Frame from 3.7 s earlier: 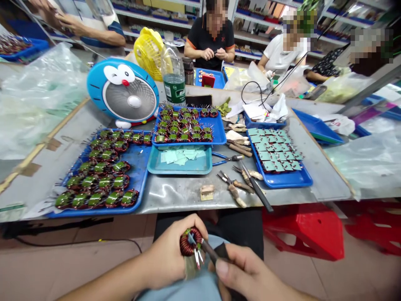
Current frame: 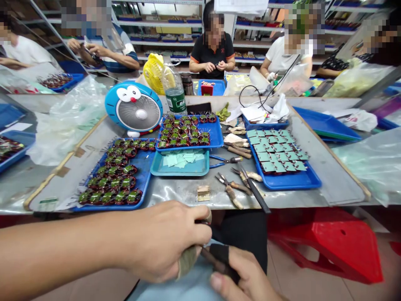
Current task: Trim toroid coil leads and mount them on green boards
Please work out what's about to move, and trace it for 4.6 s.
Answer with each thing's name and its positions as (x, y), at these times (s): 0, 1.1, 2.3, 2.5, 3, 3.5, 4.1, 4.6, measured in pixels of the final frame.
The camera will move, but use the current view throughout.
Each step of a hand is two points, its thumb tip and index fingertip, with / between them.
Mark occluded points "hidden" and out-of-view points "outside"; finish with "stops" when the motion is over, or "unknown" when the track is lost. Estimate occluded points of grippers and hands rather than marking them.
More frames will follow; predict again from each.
copper-wound toroid coil: (200, 232) (190, 222) (177, 223) (173, 222) (182, 231) (182, 238) (172, 224) (181, 217)
dark metal pliers: (221, 263) (206, 238) (196, 249) (212, 247) (210, 252) (207, 256) (210, 252) (206, 221)
left hand: (189, 256)/(196, 255) (183, 232)/(198, 223) (184, 253)/(187, 226) (182, 248)/(184, 225) (185, 260)/(193, 237) (183, 264)/(191, 242) (183, 245)/(184, 227) (193, 247)/(197, 202)
right hand: (212, 282)/(200, 259) (197, 247)/(202, 260) (181, 275)/(186, 259) (199, 272)/(197, 257) (191, 276)/(197, 265) (192, 277)/(200, 274) (195, 275)/(199, 263) (186, 221)/(194, 210)

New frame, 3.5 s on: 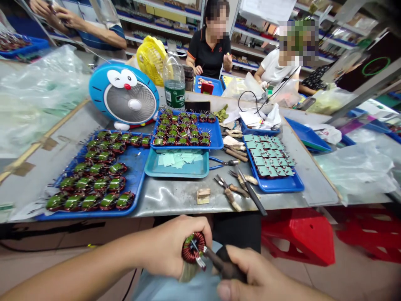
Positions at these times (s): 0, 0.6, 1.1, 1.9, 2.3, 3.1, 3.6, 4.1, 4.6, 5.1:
copper-wound toroid coil: (194, 247) (185, 234) (194, 226) (201, 225) (199, 240) (196, 243) (193, 243) (192, 243) (193, 240) (187, 234)
dark metal pliers: (226, 266) (229, 262) (219, 228) (228, 246) (227, 256) (226, 256) (223, 257) (221, 257) (219, 256) (223, 266)
left hand: (199, 277)/(205, 251) (201, 257)/(200, 237) (211, 258)/(209, 208) (208, 232)/(213, 229) (213, 240)/(211, 247) (192, 260)/(217, 238) (191, 257)/(211, 244) (204, 261)/(205, 246) (210, 260)/(206, 242) (200, 287)/(208, 233)
right hand: (218, 293)/(217, 285) (218, 290)/(215, 274) (202, 230)/(203, 216) (218, 263)/(217, 259) (215, 281)/(209, 241) (216, 284)/(213, 271) (210, 293)/(209, 274) unknown

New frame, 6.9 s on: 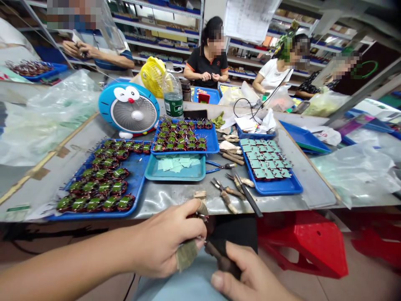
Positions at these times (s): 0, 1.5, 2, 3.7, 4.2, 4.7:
copper-wound toroid coil: (198, 227) (191, 237) (182, 243) hidden hidden hidden
dark metal pliers: (222, 260) (211, 260) (214, 250) hidden hidden hidden
left hand: (201, 246)/(200, 249) (181, 245)/(205, 238) (186, 266)/(195, 244) unknown
right hand: (211, 284)/(207, 274) (201, 291)/(189, 268) (208, 273)/(218, 266) (200, 161)/(202, 157) (170, 171)/(170, 165) (165, 160)/(167, 157)

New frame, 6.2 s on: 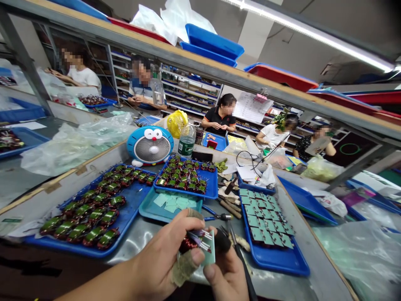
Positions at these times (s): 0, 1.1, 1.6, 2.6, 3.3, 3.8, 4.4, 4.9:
copper-wound toroid coil: (190, 243) (192, 252) (188, 243) (189, 255) (186, 259) (185, 265) (185, 271) (179, 279)
small pale green board: (209, 247) (211, 261) (209, 254) (210, 262) (209, 271) (208, 263) (206, 270) (200, 275)
left hand: (200, 255)/(208, 229) (208, 291)/(211, 269) (205, 271)/(207, 261) (206, 279)/(208, 278) (202, 293)/(212, 279) (202, 262)/(205, 261) (198, 294)/(208, 276) (192, 281)/(200, 271)
right hand: (209, 270)/(209, 233) (211, 285)/(213, 243) (207, 279)/(205, 242) (206, 287)/(206, 249) (203, 294)/(205, 251) (206, 285)/(201, 251) (204, 298)/(200, 254) outside/(191, 265)

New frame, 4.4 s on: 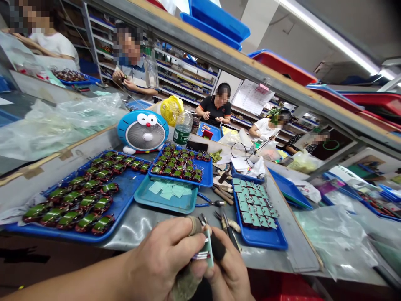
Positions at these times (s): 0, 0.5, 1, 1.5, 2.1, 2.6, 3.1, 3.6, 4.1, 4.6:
copper-wound toroid coil: (191, 249) (186, 256) (181, 250) (177, 244) (173, 242) (181, 245) (193, 243) (196, 244) (188, 238) (193, 238)
small pale green board: (209, 247) (204, 251) (202, 247) (198, 248) (188, 247) (196, 242) (207, 242) (211, 240) (203, 248) (207, 249)
left hand: (204, 267)/(213, 252) (199, 257)/(205, 248) (194, 246)/(201, 243) (190, 269)/(200, 265) (180, 240)/(184, 236) (185, 261)/(196, 235) (198, 260)/(211, 251) (202, 254)/(212, 240) (205, 226)/(200, 237) (211, 227)/(204, 236)
right hand: (207, 270)/(202, 234) (204, 280)/(194, 244) (201, 271)/(192, 241) (199, 272)/(194, 236) (188, 265)/(184, 238) (201, 256)/(194, 227) (212, 260)/(204, 227) (208, 265)/(209, 226) (199, 271)/(208, 231) (205, 267)/(211, 230)

